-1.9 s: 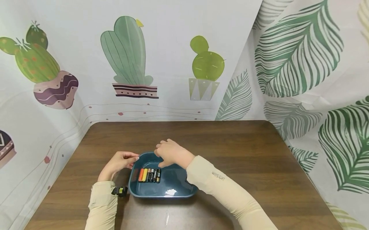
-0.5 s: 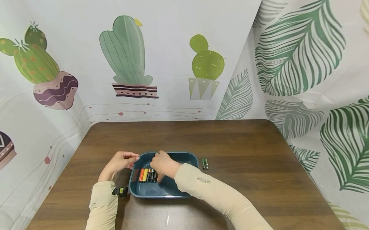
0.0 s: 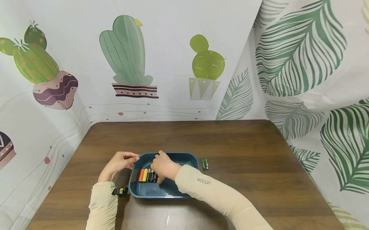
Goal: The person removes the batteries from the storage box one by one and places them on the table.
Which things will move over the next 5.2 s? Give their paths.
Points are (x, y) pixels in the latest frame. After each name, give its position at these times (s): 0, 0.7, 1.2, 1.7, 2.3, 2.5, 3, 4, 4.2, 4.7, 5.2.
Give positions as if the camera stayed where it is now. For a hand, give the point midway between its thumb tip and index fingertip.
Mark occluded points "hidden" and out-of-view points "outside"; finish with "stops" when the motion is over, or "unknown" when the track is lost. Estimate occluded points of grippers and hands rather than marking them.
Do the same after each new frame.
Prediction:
black and gold battery: (159, 175) (160, 172) (163, 168) (171, 162) (184, 156) (187, 155) (199, 154) (210, 164) stops
right hand: (156, 178) (157, 171) (160, 167) (170, 162) (184, 157) (188, 157) (201, 157) (210, 164) (210, 164) (211, 164) (211, 161)

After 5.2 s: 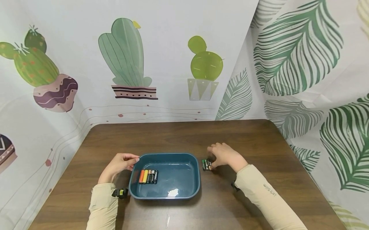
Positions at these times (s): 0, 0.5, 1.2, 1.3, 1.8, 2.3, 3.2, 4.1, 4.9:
right hand: (211, 161) (199, 153) (174, 152) (171, 154) (158, 163) (154, 172) (154, 179) (156, 179) (158, 175)

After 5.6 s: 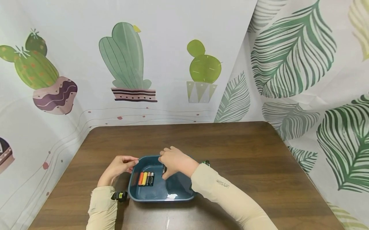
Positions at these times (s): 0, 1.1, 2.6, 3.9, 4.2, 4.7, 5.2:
black battery: (164, 169) (179, 160) (209, 157) (212, 165) stops
right hand: (162, 171) (179, 162) (210, 160) (212, 166) stops

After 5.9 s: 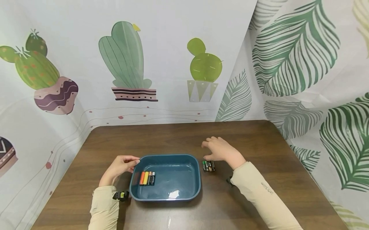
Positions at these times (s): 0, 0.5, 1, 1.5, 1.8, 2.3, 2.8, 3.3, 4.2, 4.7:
right hand: (204, 154) (190, 150) (173, 154) (161, 164) (158, 170) (152, 177) (151, 181) (149, 180) (154, 180) (156, 178)

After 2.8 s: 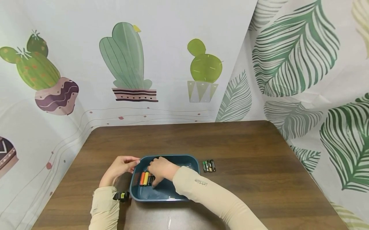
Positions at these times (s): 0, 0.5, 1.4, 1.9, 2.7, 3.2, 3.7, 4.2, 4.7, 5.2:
black and silver battery: (153, 179) (152, 179) (155, 178) (159, 176) (166, 171) (170, 169) (176, 165) (185, 160) (195, 157) (204, 157)
right hand: (152, 181) (150, 180) (154, 181) (156, 179) (162, 172) (167, 169) (176, 166) (185, 161) (195, 160) (206, 160)

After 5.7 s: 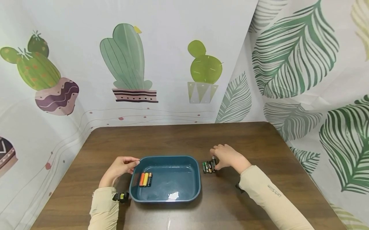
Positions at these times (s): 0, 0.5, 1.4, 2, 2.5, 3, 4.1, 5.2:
right hand: (215, 164) (216, 166) (216, 167) (216, 166) (207, 159) (192, 155) (156, 167) (146, 180)

